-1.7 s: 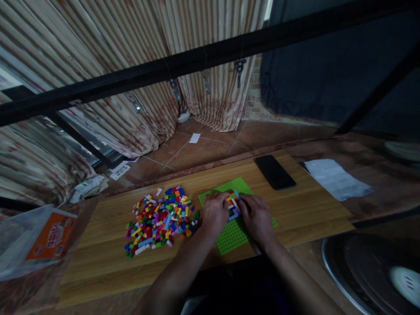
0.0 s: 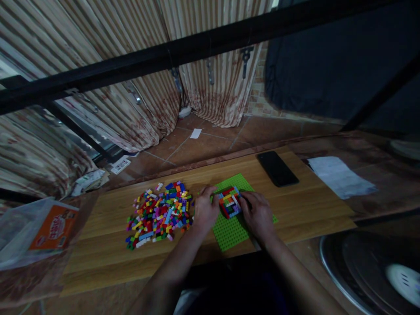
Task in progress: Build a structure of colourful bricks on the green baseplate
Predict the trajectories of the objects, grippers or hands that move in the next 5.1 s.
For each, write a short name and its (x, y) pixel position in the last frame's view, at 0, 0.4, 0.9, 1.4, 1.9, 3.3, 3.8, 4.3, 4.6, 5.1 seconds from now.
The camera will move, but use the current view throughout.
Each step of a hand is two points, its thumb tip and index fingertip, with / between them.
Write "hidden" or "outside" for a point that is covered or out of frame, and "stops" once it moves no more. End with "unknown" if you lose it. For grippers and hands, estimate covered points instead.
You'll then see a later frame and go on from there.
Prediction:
left hand: (216, 196)/(219, 189) (225, 194)/(225, 190) (226, 195)/(227, 193) (213, 192)/(219, 190) (177, 219)/(181, 217) (182, 238)/(188, 232) (147, 245)/(153, 240) (162, 223)/(160, 211) (173, 215)/(173, 203) (159, 227)/(163, 219)

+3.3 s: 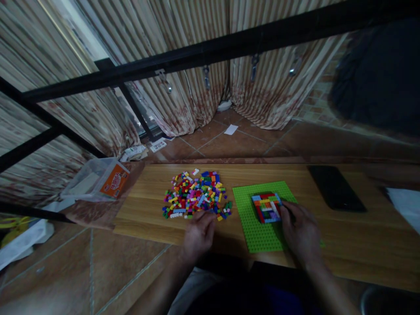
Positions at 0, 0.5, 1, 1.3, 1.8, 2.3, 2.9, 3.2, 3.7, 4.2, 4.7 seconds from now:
long yellow brick: hidden hidden hidden hidden hidden hidden hidden hidden (223, 215) (246, 236) (293, 226)
small dark blue brick: hidden hidden hidden hidden hidden hidden hidden hidden (218, 209) (233, 232) (228, 225)
left hand: (213, 222)/(219, 219) (181, 217)/(186, 214) (196, 203)/(196, 192) (206, 200)/(208, 189) (192, 205)/(196, 200) (203, 184)/(202, 182) (199, 185)/(204, 184) (200, 188)/(203, 189) (222, 215)/(221, 214) (235, 235)/(235, 236) (227, 228)/(229, 228)

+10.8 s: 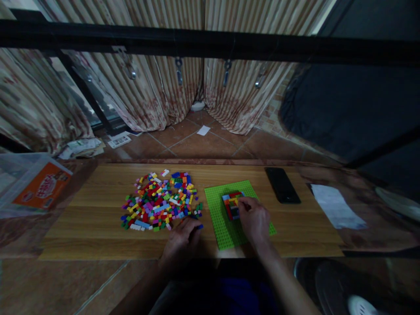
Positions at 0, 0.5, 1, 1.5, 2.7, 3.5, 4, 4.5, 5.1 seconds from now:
small dark blue brick: (201, 226) (200, 226) (201, 227) (201, 227) (201, 226) (202, 227) (229, 193) (235, 193) hidden
left hand: (198, 230)/(201, 229) (198, 230)/(201, 229) (198, 230)/(201, 229) (198, 230)/(201, 229) (198, 230)/(202, 230) (201, 230)/(205, 227) (227, 195)/(231, 193) (233, 194)/(234, 197) (232, 195)/(232, 199)
right hand: (241, 202)/(238, 202) (239, 203)/(236, 205) (240, 203)/(236, 206) (241, 205)/(236, 209) (236, 201)/(232, 201) (231, 197)/(232, 192) (264, 198)/(260, 196) (261, 199)/(257, 198) (261, 200)/(255, 199)

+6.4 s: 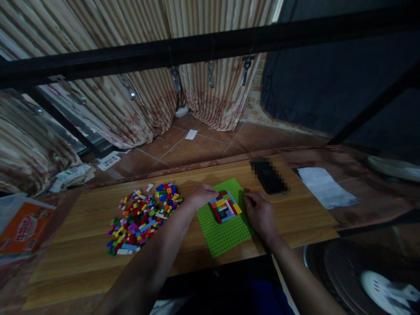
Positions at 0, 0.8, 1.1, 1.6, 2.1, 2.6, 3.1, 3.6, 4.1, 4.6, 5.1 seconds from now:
small light blue brick: hidden hidden hidden hidden (167, 231) (165, 230) (197, 215) (223, 203) hidden hidden hidden
left hand: (218, 196)/(217, 198) (219, 196)/(218, 197) (212, 211)/(212, 202) (174, 238)/(178, 227) (164, 235)/(169, 224) (163, 232)/(168, 227) (195, 218)/(200, 210) (221, 206)/(227, 198) (220, 207)/(228, 197) (221, 205)/(227, 197) (223, 205)/(226, 211)
right hand: (246, 198)/(242, 198) (242, 201)/(241, 198) (230, 219)/(229, 199) (225, 221)/(229, 200) (223, 219)/(229, 199) (223, 219)/(229, 199) (223, 218)/(228, 198) stops

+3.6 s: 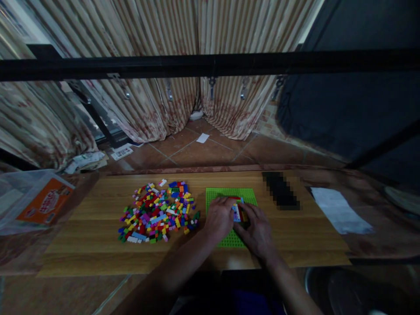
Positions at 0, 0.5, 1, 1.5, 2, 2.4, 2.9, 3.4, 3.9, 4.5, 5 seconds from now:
left hand: (232, 211)/(238, 204) (230, 212)/(239, 203) (231, 210)/(237, 203) (233, 210)/(235, 217) (231, 216)/(234, 215) (232, 216)/(236, 214) (229, 221)/(232, 210) (230, 224)/(235, 212) (232, 227)/(234, 211) (177, 238)/(182, 226) (189, 233)/(193, 226)

